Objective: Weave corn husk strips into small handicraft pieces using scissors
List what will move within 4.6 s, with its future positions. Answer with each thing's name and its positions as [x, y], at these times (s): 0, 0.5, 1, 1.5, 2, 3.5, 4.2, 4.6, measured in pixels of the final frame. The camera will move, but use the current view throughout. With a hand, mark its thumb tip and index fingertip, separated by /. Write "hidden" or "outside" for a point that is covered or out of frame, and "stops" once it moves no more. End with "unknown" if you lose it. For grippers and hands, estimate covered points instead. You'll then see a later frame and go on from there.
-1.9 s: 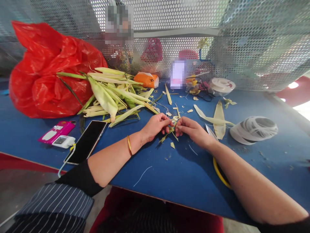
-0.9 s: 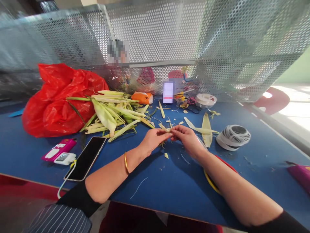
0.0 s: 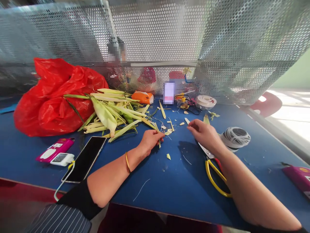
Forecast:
scissors with red and yellow handles: [211, 162] [212, 161] [201, 155] [183, 145] [181, 148] [185, 140] [185, 145] [186, 145]
small woven corn husk piece: [159, 133] [159, 134] [162, 133] [158, 128] [161, 130] [162, 131] [157, 121] [159, 121]
left hand: [165, 135]/[163, 139] [164, 135]/[163, 138] [164, 132]/[162, 136] [158, 125]/[158, 129] [163, 131]/[165, 133] [165, 128]/[163, 128] [158, 122]/[155, 117] [159, 122]/[159, 118]
right hand: [187, 129]/[189, 129] [226, 179]/[220, 162] [197, 160]/[195, 147] [181, 149]/[179, 147] [175, 151]/[173, 148] [181, 142]/[178, 139] [180, 147]/[178, 144] [181, 147]/[178, 143]

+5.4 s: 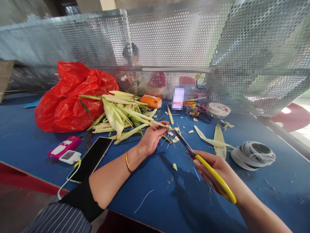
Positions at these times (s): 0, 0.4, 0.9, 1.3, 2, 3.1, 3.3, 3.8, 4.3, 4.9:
scissors with red and yellow handles: [197, 157] [197, 158] [198, 157] [197, 160] [196, 162] [198, 161] [199, 162] [199, 163] [197, 157] [194, 164]
small woven corn husk piece: [168, 127] [167, 127] [170, 132] [169, 132] [168, 132] [170, 134] [170, 134] [169, 134] [171, 131] [174, 134]
left hand: [168, 129]/[168, 124] [167, 128]/[167, 124] [170, 133]/[168, 131] [170, 133]/[171, 132] [169, 136]/[172, 133] [169, 136]/[170, 128] [169, 136]/[170, 126] [169, 135]/[170, 125] [168, 133]/[167, 131] [171, 136]/[170, 133]
right hand: [190, 160]/[185, 155] [188, 162]/[185, 157] [190, 161]/[187, 151] [202, 157]/[185, 158] [203, 155]/[185, 165] [199, 152]/[183, 160] [199, 152]/[184, 160] [198, 154]/[184, 162] [197, 160]/[199, 156] [178, 147]/[177, 146]

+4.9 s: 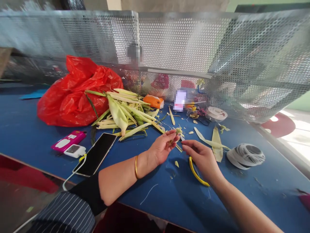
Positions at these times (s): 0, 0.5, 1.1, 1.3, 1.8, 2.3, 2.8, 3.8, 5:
small woven corn husk piece: [178, 133] [178, 135] [181, 136] [179, 138] [175, 139] [176, 137] [178, 135] [181, 137] [177, 137]
left hand: [176, 135]/[174, 132] [176, 137]/[173, 134] [176, 130]/[178, 135] [181, 136]/[178, 138] [177, 133]/[174, 136] [177, 130]/[174, 134] [178, 139]/[177, 140] [181, 137]/[179, 141] [176, 139]/[175, 138]
right hand: [183, 145]/[180, 144] [176, 138]/[177, 139] [181, 136]/[182, 139] [176, 140]/[176, 142] [172, 144]/[173, 149] [174, 144]/[175, 146] [179, 143]/[178, 146] [180, 138]/[182, 144] [175, 143]/[180, 146]

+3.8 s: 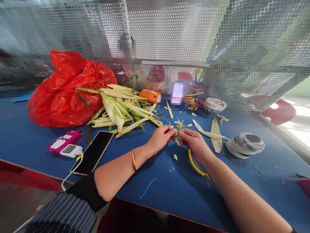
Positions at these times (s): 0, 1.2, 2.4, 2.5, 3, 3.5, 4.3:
left hand: [179, 131]/[176, 135] [174, 133]/[173, 132] [175, 132]/[173, 131] [175, 133]/[173, 132] [174, 133]/[172, 132] [177, 138]/[177, 137] [181, 142]/[179, 140]
right hand: [177, 131]/[179, 138] [173, 137]/[177, 140] [170, 139]/[175, 144] [169, 141]/[176, 146] [175, 134]/[177, 142] [178, 131]/[180, 134] [179, 130]/[180, 138]

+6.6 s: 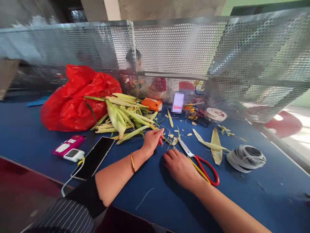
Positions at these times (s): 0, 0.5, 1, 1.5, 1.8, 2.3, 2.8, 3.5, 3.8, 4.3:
long pale green corn husk leaf: hidden hidden [143, 121] [174, 142] [171, 139] [174, 152] [167, 147] [166, 138] [167, 142] [171, 133]
thin pale corn husk strip: hidden hidden hidden hidden hidden hidden [185, 153] [202, 126] [190, 128] [190, 128]
left hand: [163, 128]/[162, 137] [126, 115]/[129, 114] [141, 116]/[145, 118] [174, 145]/[179, 146] [169, 133]/[167, 136] [172, 138]/[172, 143] [163, 133]/[163, 137] [156, 128]/[156, 131] [161, 130]/[162, 133] [159, 127]/[157, 130]
right hand: [166, 162]/[166, 162] [175, 158]/[175, 158] [177, 155]/[176, 156] [176, 146]/[177, 150] [174, 146]/[176, 152] [172, 148]/[175, 148] [189, 138]/[192, 140] [207, 128]/[210, 128] [175, 148]/[175, 151] [181, 143]/[183, 149]

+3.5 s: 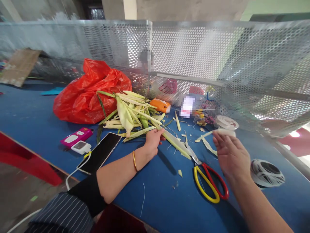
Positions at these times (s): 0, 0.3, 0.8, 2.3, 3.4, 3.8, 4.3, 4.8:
scissors with red and yellow handles: [201, 168] [201, 168] [201, 168] [201, 168] [201, 157] [205, 151] [199, 156] [199, 158]
long pale green corn husk leaf: [173, 141] [176, 145] [180, 137] [173, 164] [158, 154] [158, 153] [158, 153] [159, 156]
thin pale corn husk strip: [213, 133] [200, 133] stops
left hand: [164, 129]/[164, 132] [170, 132]/[171, 136] [168, 129]/[165, 132] [191, 159]/[186, 160] [170, 136]/[173, 138] [171, 136]/[174, 138] [175, 136]/[175, 139] [179, 142]/[177, 145]
right hand: [221, 136]/[223, 136] [185, 153]/[183, 156] [191, 149]/[191, 155] [194, 146]/[195, 153] [212, 166]/[203, 156] [201, 157]/[197, 146] [192, 163]/[190, 151] [190, 160]/[188, 152]

